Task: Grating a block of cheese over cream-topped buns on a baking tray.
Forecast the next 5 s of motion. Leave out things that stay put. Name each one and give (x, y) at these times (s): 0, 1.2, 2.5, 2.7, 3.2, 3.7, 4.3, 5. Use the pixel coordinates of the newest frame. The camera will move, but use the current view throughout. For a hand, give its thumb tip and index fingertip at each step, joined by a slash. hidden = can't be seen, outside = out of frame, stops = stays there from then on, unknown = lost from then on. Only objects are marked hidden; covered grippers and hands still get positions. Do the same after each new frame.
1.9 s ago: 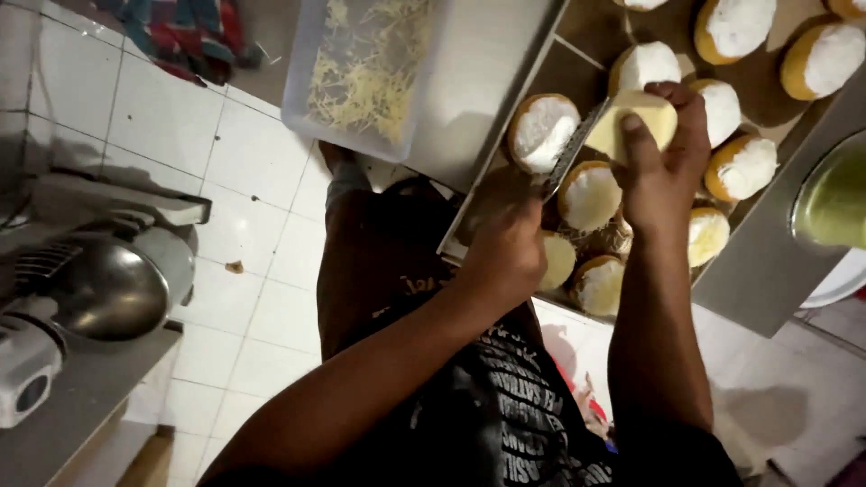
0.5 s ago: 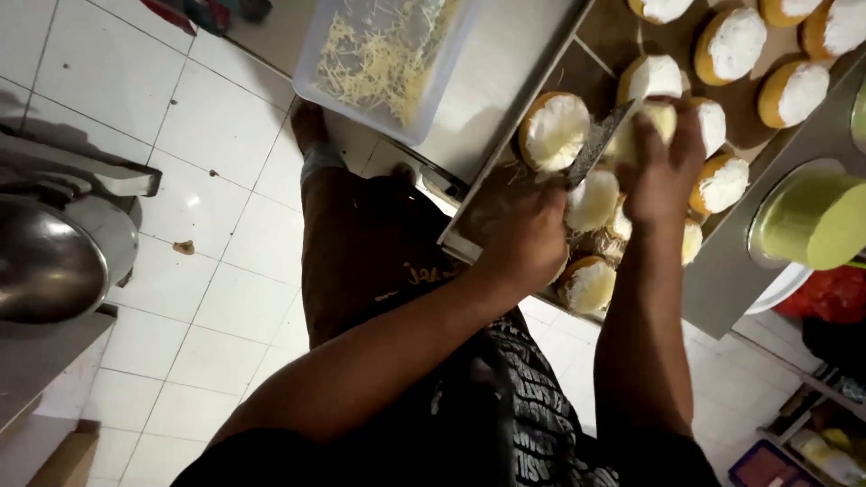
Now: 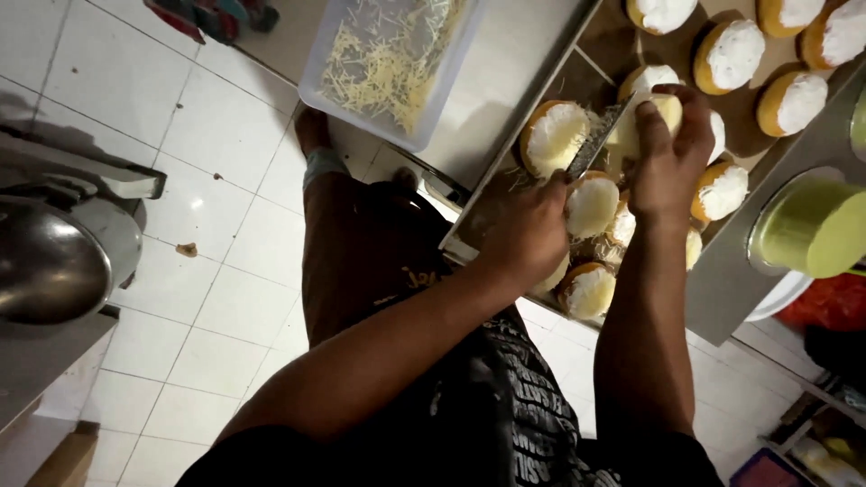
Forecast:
block of cheese: (641, 122) (637, 166) (718, 125) (744, 97) (708, 130) (757, 101) (766, 100) (763, 110)
flat metal hand grater: (595, 139) (607, 156) (688, 115) (690, 113) (692, 109) (689, 110) (688, 123) (700, 122)
left hand: (555, 210)/(562, 177) (561, 233)/(571, 219) (634, 191)/(650, 149) (631, 186)/(642, 175) (635, 185)/(650, 148) (631, 186)/(644, 144) (629, 192)/(641, 182) (639, 192)/(652, 171)
right hand: (655, 105)/(660, 90) (637, 153)/(642, 141) (731, 105)/(722, 101) (756, 74)/(755, 70) (718, 110)/(712, 107) (786, 85)/(783, 71) (781, 99)/(795, 87) (786, 95)/(800, 84)

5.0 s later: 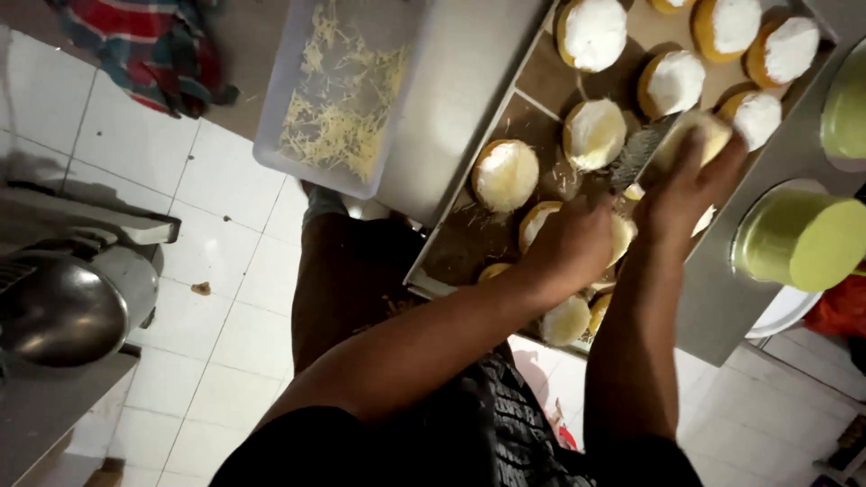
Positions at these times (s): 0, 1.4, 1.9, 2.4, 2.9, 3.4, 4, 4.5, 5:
block of cheese: (690, 142) (683, 155) (700, 150) (606, 408) (707, 404) (712, 305) (705, 319) stops
flat metal hand grater: (639, 154) (646, 143) (622, 144) (297, 210) (463, 285) (559, 279) (594, 295) (606, 403) (629, 402)
left hand: (590, 223)/(602, 202) (605, 210)/(614, 201) (586, 215)/(598, 207) (276, 281)/(282, 307) (426, 347)/(423, 361) (556, 351)/(554, 367) (564, 361)/(555, 373) (567, 461)/(603, 425) (541, 464)/(550, 437)
right hand: (705, 129)/(722, 115) (692, 153)/(716, 138) (717, 142)/(731, 126) (626, 412)/(614, 395) (734, 413)/(717, 393) (700, 315)/(731, 303) (706, 378)/(775, 377) (531, 436)/(564, 397) (570, 412)/(555, 396)

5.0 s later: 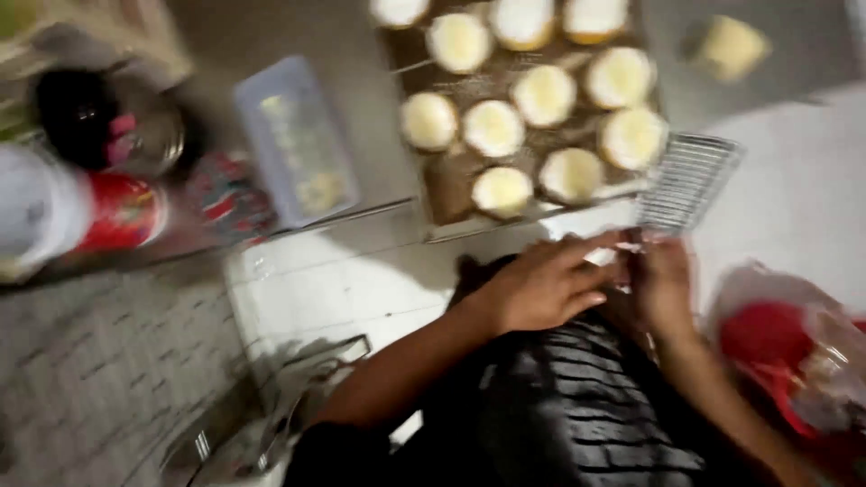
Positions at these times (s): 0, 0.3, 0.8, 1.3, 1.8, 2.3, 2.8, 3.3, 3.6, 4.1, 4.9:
flat metal hand grater: (687, 185) (730, 187) (686, 148) (664, 135) (686, 132) (723, 138) (660, 135) (635, 144) (623, 149) (621, 150) (690, 157)
left hand: (597, 288)/(601, 265) (379, 237)/(378, 236) (365, 227)/(359, 221) (344, 227)/(334, 225) (320, 208)/(327, 213) (319, 204)/(328, 210) (315, 216)/(328, 211) (308, 196)/(320, 202) (320, 191)/(327, 203) (337, 205)/(335, 218) (352, 234)/(327, 241)
right hand: (629, 238)/(619, 238) (732, 234)/(767, 199) (696, 200)/(718, 170) (679, 184)/(699, 151) (689, 180)/(709, 154) (712, 192)/(735, 158) (681, 172)/(682, 164) (655, 186)/(649, 158) (653, 192)/(641, 163) (647, 193)/(640, 162) (704, 201)/(697, 181)

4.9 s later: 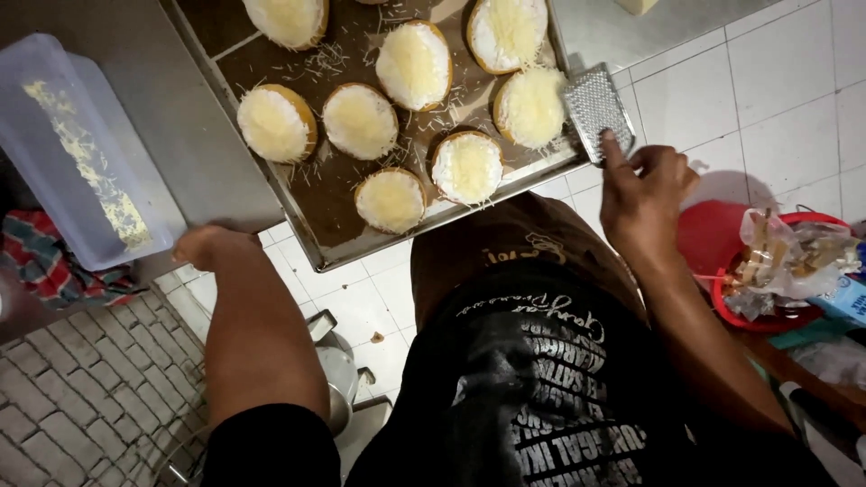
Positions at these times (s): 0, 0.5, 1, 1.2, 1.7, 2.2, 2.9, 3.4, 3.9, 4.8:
flat metal hand grater: (598, 115) (577, 136) (592, 114) (620, 107) (609, 86) (559, 95) (566, 94) (548, 105) (530, 112) (582, 149)
left hand: (251, 240)/(225, 254) (229, 230)/(223, 251) (224, 231)/(222, 247) (219, 230)/(228, 240) (171, 257)/(195, 243) (173, 254)/(193, 248) (161, 246)/(157, 220) (179, 251)/(195, 238) (178, 254)/(201, 236) (177, 256)/(194, 259)
right hand: (618, 166)/(607, 146) (599, 185)/(591, 160) (607, 169)/(603, 140) (623, 170)/(629, 135) (600, 154)/(616, 113) (574, 156)/(580, 119) (578, 156)/(581, 120) (569, 160)/(557, 129) (569, 159)/(544, 134) (670, 103)/(679, 129)

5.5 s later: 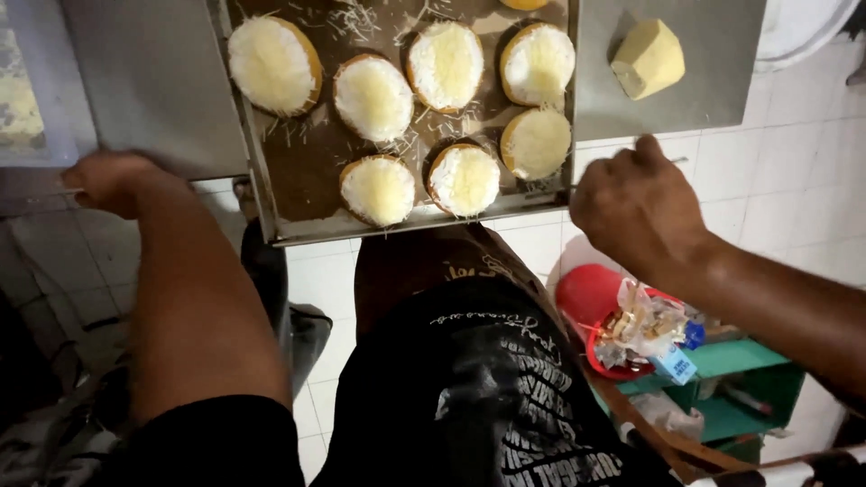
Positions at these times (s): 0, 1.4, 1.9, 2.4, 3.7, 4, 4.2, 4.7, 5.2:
flat metal hand grater: hidden (607, 117) (724, 110) (632, 218) (632, 213) (647, 193) (642, 157) (615, 132) (639, 161)
left hand: (61, 184)/(77, 194) (65, 187)/(91, 187) (105, 182)/(102, 181) (134, 173)/(132, 187) (77, 178)/(84, 168) (62, 193)/(94, 190) (66, 190)/(101, 180) (68, 191)/(90, 194) (64, 193)/(88, 193)
right hand: (627, 183)/(613, 212) (635, 122)/(628, 118) (678, 178)/(666, 168) (583, 266)/(575, 260) (624, 269)/(621, 236) (644, 245)/(643, 215) (640, 210)/(638, 191) (628, 172)/(621, 153) (635, 213)/(640, 186)

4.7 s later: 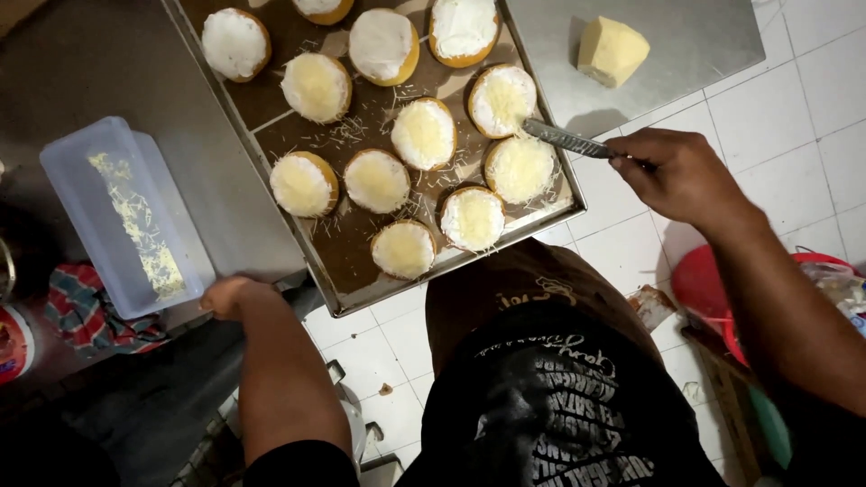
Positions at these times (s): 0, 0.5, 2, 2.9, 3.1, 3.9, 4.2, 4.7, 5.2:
flat metal hand grater: (566, 139) (592, 160) (554, 63) stops
right hand: (617, 162)/(603, 147) (638, 199)/(630, 172) (512, 95)/(496, 90) (538, 83)/(524, 68) (529, 106)/(517, 96) (500, 127)/(506, 70) (486, 168)/(506, 81) (463, 173)/(476, 90) (471, 169)/(474, 94)

